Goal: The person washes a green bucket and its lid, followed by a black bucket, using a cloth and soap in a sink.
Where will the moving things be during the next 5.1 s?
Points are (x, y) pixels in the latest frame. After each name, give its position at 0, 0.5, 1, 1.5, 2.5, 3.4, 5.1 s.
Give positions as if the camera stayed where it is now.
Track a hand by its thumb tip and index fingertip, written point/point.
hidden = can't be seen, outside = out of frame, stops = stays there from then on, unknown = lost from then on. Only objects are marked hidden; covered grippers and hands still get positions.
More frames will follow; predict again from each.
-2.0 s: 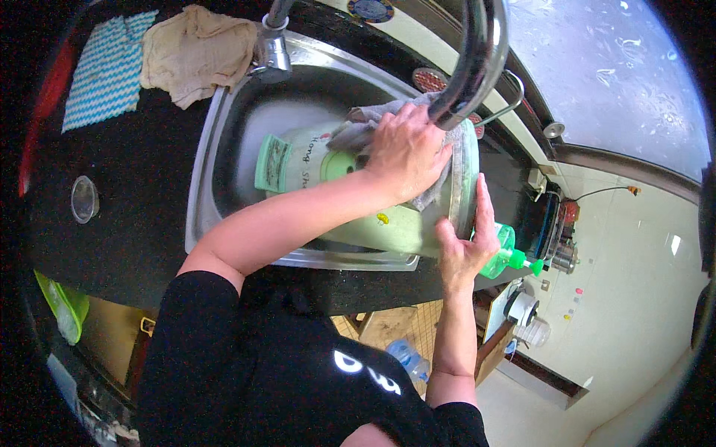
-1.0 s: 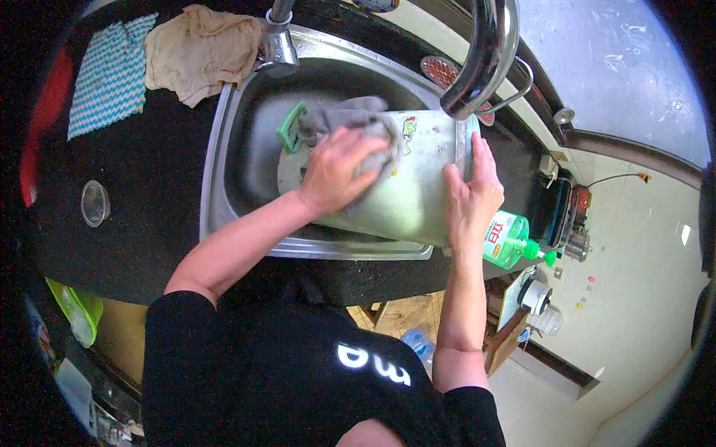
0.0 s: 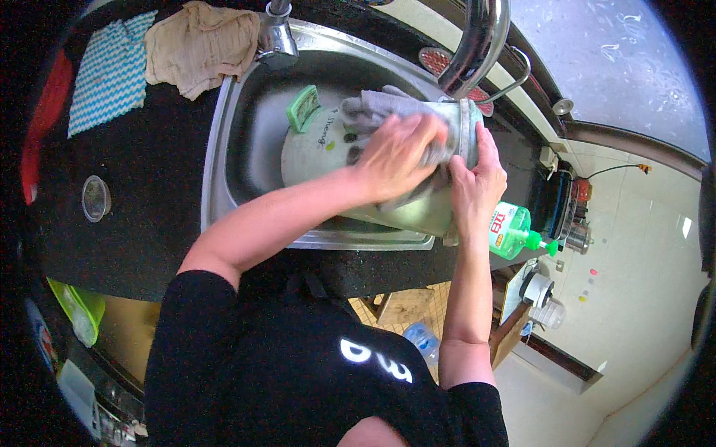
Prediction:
green lidded pedal bucket: (383, 168) (385, 164) (388, 167) (388, 166) (381, 159) (423, 170) (407, 154)
gray cleaning cloth: (394, 129) (332, 137) (325, 137) (329, 148) (312, 170) (367, 234) (424, 146)
left hand: (428, 164)/(435, 140) (338, 131)/(333, 113) (350, 159)/(345, 142) (354, 179)/(348, 161) (339, 190)/(343, 178) (382, 219)/(411, 209) (374, 96)/(428, 81)
right hand: (455, 158)/(482, 125) (453, 155)/(479, 123) (459, 148)/(482, 121) (458, 144)/(482, 118) (465, 118)/(476, 111) (360, 234)/(366, 201) (416, 138)/(440, 133)

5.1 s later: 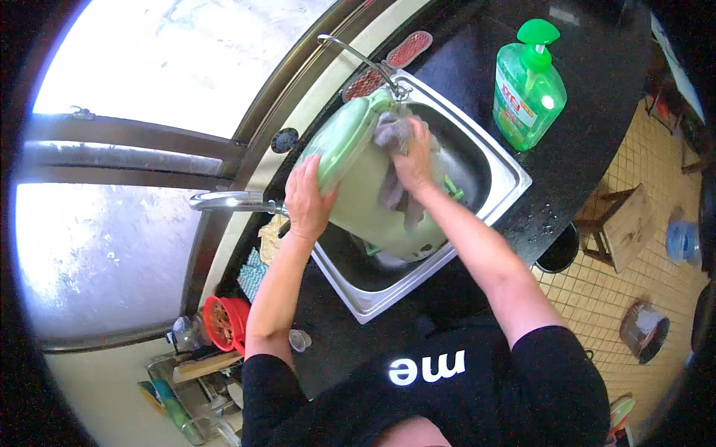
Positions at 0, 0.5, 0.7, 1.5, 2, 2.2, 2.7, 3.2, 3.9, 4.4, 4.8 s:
green lidded pedal bucket: (369, 184) (371, 179) (367, 178) (379, 179) (372, 182) (372, 183) (370, 184) (381, 179) (379, 173) (368, 170) (363, 168)
gray cleaning cloth: (395, 151) (410, 171) (430, 202) (374, 199) (413, 132) (398, 115) (382, 97) (404, 105) (405, 208) (401, 178) (390, 145)
left hand: (332, 184)/(318, 154) (330, 187)/(312, 160) (328, 188)/(309, 161) (333, 184)/(309, 161) (333, 190)/(309, 167) (336, 188)/(309, 167) (336, 191)/(310, 168) (344, 183)/(316, 160) (362, 223)/(339, 173) (356, 214)/(335, 168) unknown
right hand: (386, 156)/(386, 134) (393, 173)/(417, 149) (423, 183)/(445, 181) (346, 221)/(364, 194) (408, 124)/(406, 112) (386, 124)/(400, 108) (373, 97)/(368, 90) (391, 86)/(386, 88) (386, 224)/(393, 198) (390, 185)/(389, 170) (368, 135)/(388, 123)

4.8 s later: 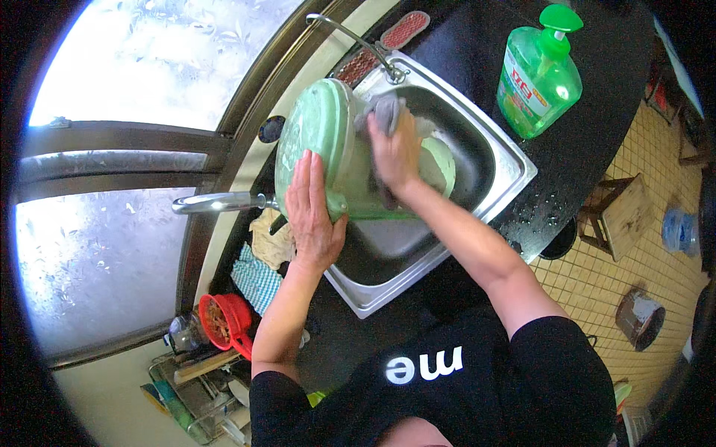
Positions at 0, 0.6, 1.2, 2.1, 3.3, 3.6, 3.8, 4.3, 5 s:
green lidded pedal bucket: (358, 159) (356, 160) (370, 163) (375, 176) (379, 186) (388, 186) (393, 177) (395, 175) (388, 181)
gray cleaning cloth: (387, 132) (373, 112) (443, 181) (397, 132) (393, 149) (401, 184) (401, 206) (405, 176) (385, 179)
right hand: (363, 122)/(384, 108) (340, 109)/(357, 93) (444, 165)/(450, 166) (384, 125)/(373, 116) (373, 159)/(375, 143) (376, 204)/(380, 182) (375, 259)/(377, 225) (359, 200)/(355, 182) (367, 227)/(352, 218)

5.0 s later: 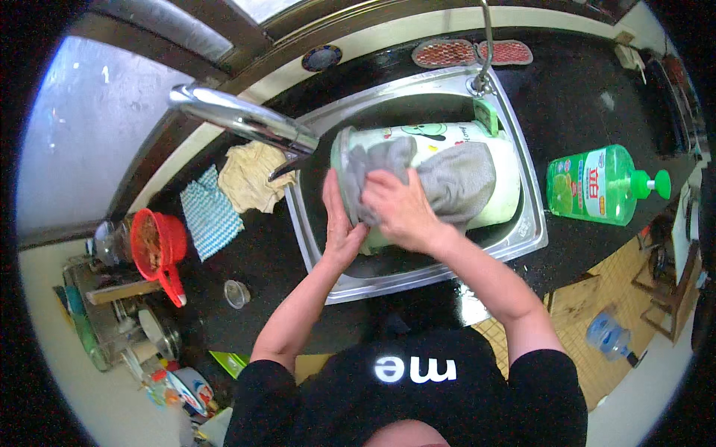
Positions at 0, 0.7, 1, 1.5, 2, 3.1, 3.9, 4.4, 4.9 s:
green lidded pedal bucket: (425, 181) (419, 183) (416, 187) (413, 186) (427, 184) (416, 188) (419, 189) (390, 218) (396, 217)
gray cleaning cloth: (425, 179) (417, 184) (413, 171) (407, 172) (431, 154) (489, 165) (481, 212) (476, 206) (398, 194)
left hand: (368, 221)/(332, 171) (371, 223)/(335, 180) (371, 231)/(335, 186) (377, 225)/(336, 185) (374, 229)/(339, 182) (447, 222)/(426, 162) (413, 208)/(415, 176) (318, 200)/(279, 182) (357, 179)/(339, 151)
right hand: (380, 217)/(369, 200) (375, 225)/(367, 208) (350, 159)/(341, 147) (369, 197)/(360, 189) (367, 126)/(370, 118) (490, 166)/(487, 152) (488, 233)/(485, 215) (507, 176)/(494, 162) (398, 151)/(392, 135)

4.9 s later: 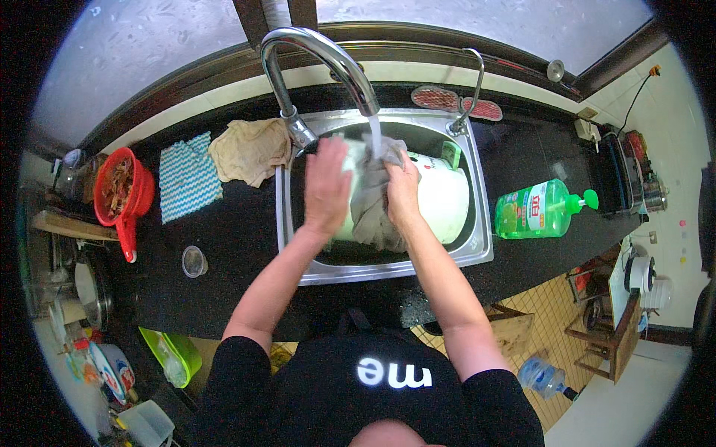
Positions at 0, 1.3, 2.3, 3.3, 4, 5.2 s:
gray cleaning cloth: (376, 192) (392, 184) (436, 181) (391, 184) (431, 202) (407, 195)
left hand: (349, 171)/(342, 143) (382, 132)/(376, 136) (342, 170)/(339, 145) (344, 179)/(345, 153) (350, 183)/(335, 154) (344, 234)/(314, 190)
right hand: (385, 157)/(382, 145) (407, 122)/(396, 135) (428, 185)/(436, 182) (386, 140)/(392, 141) (440, 215)/(445, 214) (421, 193)/(428, 193)

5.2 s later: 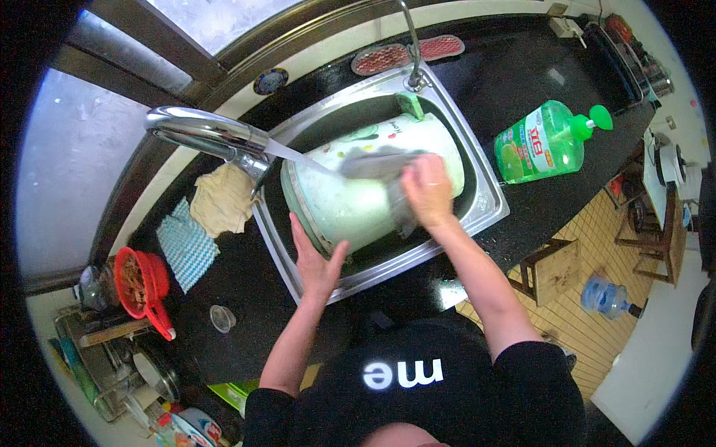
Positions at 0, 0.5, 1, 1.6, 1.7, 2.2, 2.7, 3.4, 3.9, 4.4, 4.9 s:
green lidded pedal bucket: (371, 184) (362, 182) (362, 189) (363, 198) (362, 198) (374, 176) (377, 188) (374, 182) (378, 176) stops
gray cleaning cloth: (392, 179) (450, 155) (459, 170) (442, 168) (439, 166) (372, 196) (376, 185) (427, 162) (408, 205) (423, 212) (437, 197)
left hand: (340, 243)/(292, 214) (310, 233)/(259, 187) (293, 223)/(259, 174) (325, 246)/(285, 210) (334, 255)/(297, 215) (321, 246)/(306, 195) (311, 217)/(304, 175) (298, 190)/(296, 165) (295, 178)/(288, 156) (291, 176)/(283, 157) (291, 178)/(281, 161)
right hand: (405, 172)/(414, 168) (462, 135)/(473, 129) (464, 139)/(473, 129) (424, 114)/(431, 113) (423, 112)/(429, 112) (325, 201)/(322, 187) (361, 172)/(355, 159) (416, 194)/(416, 178) (427, 210)/(427, 203) (425, 203)/(432, 205) (434, 201)/(445, 191)

